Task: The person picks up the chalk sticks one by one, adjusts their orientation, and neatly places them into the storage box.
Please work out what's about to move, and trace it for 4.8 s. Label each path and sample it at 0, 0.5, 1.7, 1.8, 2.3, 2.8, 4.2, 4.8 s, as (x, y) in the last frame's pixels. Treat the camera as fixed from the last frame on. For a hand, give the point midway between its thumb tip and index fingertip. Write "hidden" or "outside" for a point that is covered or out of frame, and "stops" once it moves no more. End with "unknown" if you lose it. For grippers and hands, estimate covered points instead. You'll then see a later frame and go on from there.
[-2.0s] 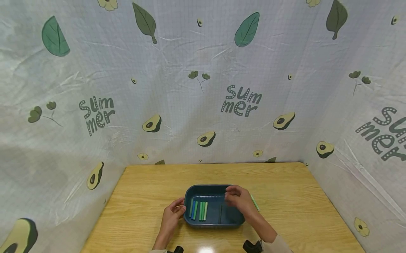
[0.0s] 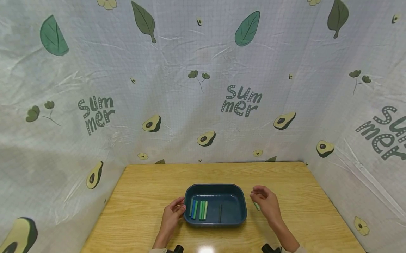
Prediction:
right hand: (249, 191) (252, 193) (255, 196) (255, 196) (255, 198) stops

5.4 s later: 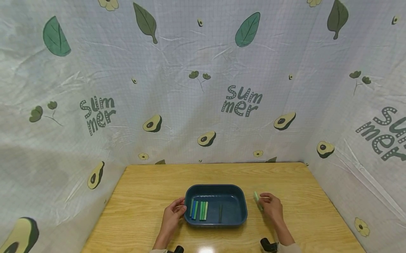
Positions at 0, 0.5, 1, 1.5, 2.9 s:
light green chalk stick: (259, 201) (259, 197) (256, 193) (247, 190) (218, 202)
right hand: (257, 198) (257, 192) (253, 190) (245, 186) (215, 199)

